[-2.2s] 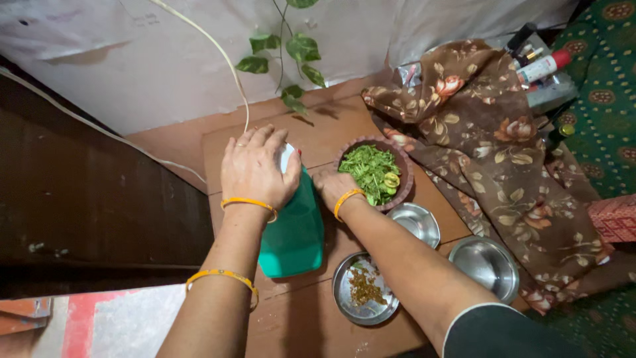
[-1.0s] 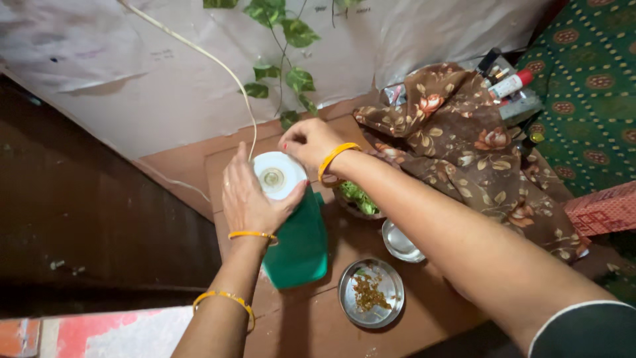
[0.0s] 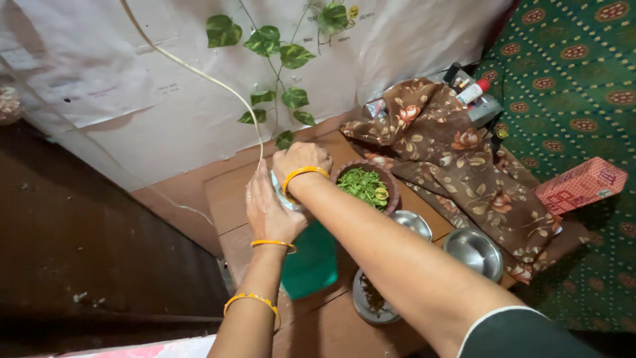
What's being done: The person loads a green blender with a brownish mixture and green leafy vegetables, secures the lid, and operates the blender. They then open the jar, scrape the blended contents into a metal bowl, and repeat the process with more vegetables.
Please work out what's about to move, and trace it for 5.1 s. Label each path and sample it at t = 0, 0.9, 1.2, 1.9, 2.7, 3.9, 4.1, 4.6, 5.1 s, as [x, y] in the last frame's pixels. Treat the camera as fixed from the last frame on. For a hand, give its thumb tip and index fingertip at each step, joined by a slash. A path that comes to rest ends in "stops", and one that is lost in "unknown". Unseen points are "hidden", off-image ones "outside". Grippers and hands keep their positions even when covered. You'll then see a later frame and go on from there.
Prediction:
white round blender lid: [281, 189] [227, 176] [224, 176] [230, 178] [241, 176] [283, 190] [285, 188] [288, 187] [293, 184]
left hand: [313, 197]/[263, 159] [207, 172]/[223, 159] [205, 172]/[218, 159] [218, 173]/[231, 161] [235, 175]/[244, 157] [309, 208]/[269, 167] [313, 209]/[269, 166] [304, 184]/[281, 164] [304, 184]/[286, 162]
right hand: [284, 150]/[298, 158] [324, 142]/[322, 162] [310, 144]/[310, 162] [302, 174]/[289, 171] [290, 176]/[276, 172] [295, 191]/[294, 173] [298, 191]/[295, 172] [326, 222]/[311, 214] [322, 215]/[319, 213]

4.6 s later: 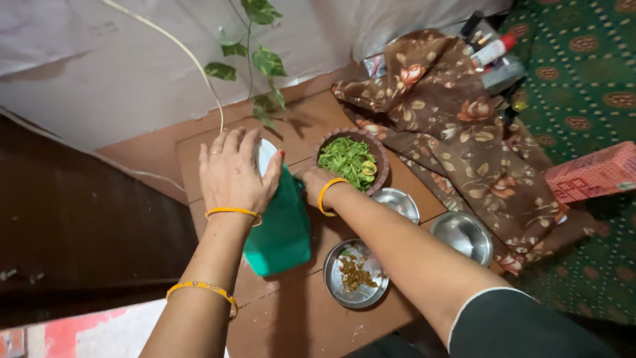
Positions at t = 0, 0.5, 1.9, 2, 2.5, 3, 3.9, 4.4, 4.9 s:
right hand: [313, 191]/[298, 181] [311, 182]/[309, 180] stops

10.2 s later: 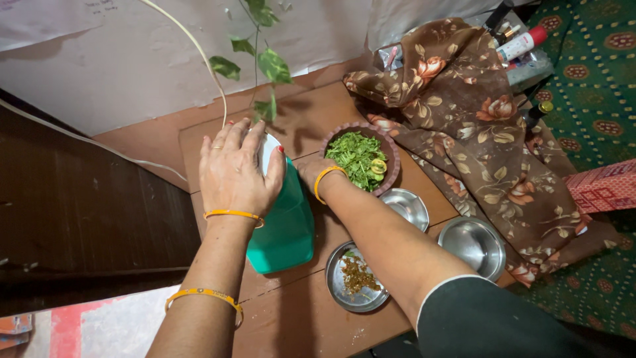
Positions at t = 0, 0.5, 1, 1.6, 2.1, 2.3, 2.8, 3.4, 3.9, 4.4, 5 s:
white round blender lid: [268, 150] [265, 151] [263, 155] [252, 170] [243, 181] [243, 182] [241, 190] [233, 188] [139, 164] [106, 220] [243, 304]
left hand: [278, 152]/[260, 123] [277, 151]/[259, 122] [274, 152]/[258, 124] [270, 155]/[253, 127] [283, 180]/[236, 122] [284, 188]/[230, 122] [289, 193]/[235, 126] [283, 182]/[236, 126] [174, 136]/[181, 115] [81, 183]/[144, 145] [221, 282]/[243, 271]
right hand: [312, 177]/[306, 169] [311, 176]/[307, 170] [312, 180]/[307, 170] [283, 131]/[281, 126] [265, 127]/[265, 126] [272, 131]/[275, 129] [261, 131]/[282, 129] [254, 113]/[277, 118] [273, 87]/[284, 107] [290, 132]/[291, 146] [287, 135]/[287, 146]

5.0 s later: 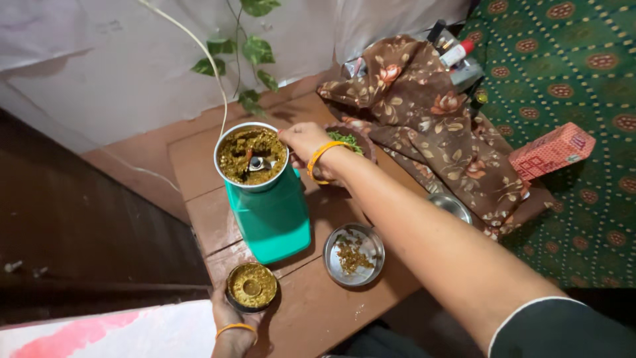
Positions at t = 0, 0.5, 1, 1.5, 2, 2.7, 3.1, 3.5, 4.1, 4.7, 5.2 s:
white round blender lid: [251, 286] [269, 294] [280, 292] stops
steel blender jar: [251, 156] [251, 156] [251, 156] [251, 156] [245, 165] [235, 162] [246, 147] [352, 207] [347, 253] [355, 257] [355, 257]
left hand: [221, 283]/[241, 272] [238, 294]/[246, 286] [231, 287]/[212, 283] [278, 202]/[221, 174] [281, 182]/[224, 162] [280, 186]/[228, 164] [273, 187]/[216, 165] [313, 242]/[285, 197] [354, 283]/[326, 231] [364, 280]/[330, 230] [364, 279]/[332, 230]
right hand: [279, 134]/[280, 144] [279, 131]/[280, 142] [281, 135]/[283, 141] [276, 137]/[281, 141] [273, 140]/[274, 141] [239, 199]/[236, 125] [260, 190]/[235, 94] [358, 241]/[334, 155] [358, 242]/[350, 232] [355, 244]/[351, 244] [358, 243]/[354, 242]

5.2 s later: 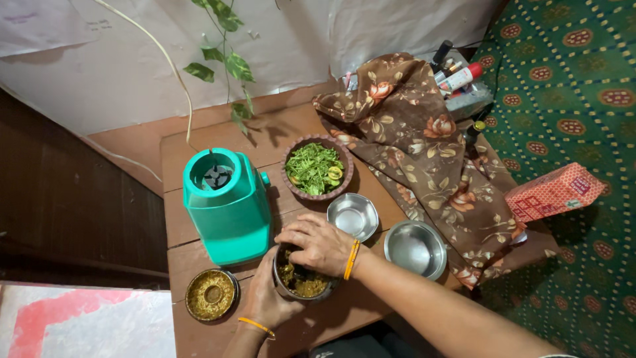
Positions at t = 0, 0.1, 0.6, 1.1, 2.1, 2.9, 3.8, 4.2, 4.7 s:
steel blender jar: [301, 274] [300, 274] [296, 262] [297, 264] [287, 269] [283, 280] [297, 271] stops
brown cinnamon stick: hidden hidden [293, 254] [308, 172] [309, 193] stops
left hand: [305, 299]/[281, 245] [308, 297]/[282, 245] [305, 291]/[278, 240] [301, 296]/[277, 240] [281, 299]/[268, 243] [265, 306]/[273, 252] [286, 274]/[305, 251] [294, 270]/[310, 253] [283, 275]/[306, 251]
right hand: [300, 262]/[297, 259] [300, 262]/[298, 260] [307, 256]/[301, 251] [322, 181]/[316, 171] [313, 251]/[288, 252] [307, 259]/[291, 256] [316, 289]/[318, 255] [316, 297]/[330, 254] [307, 290]/[325, 248]

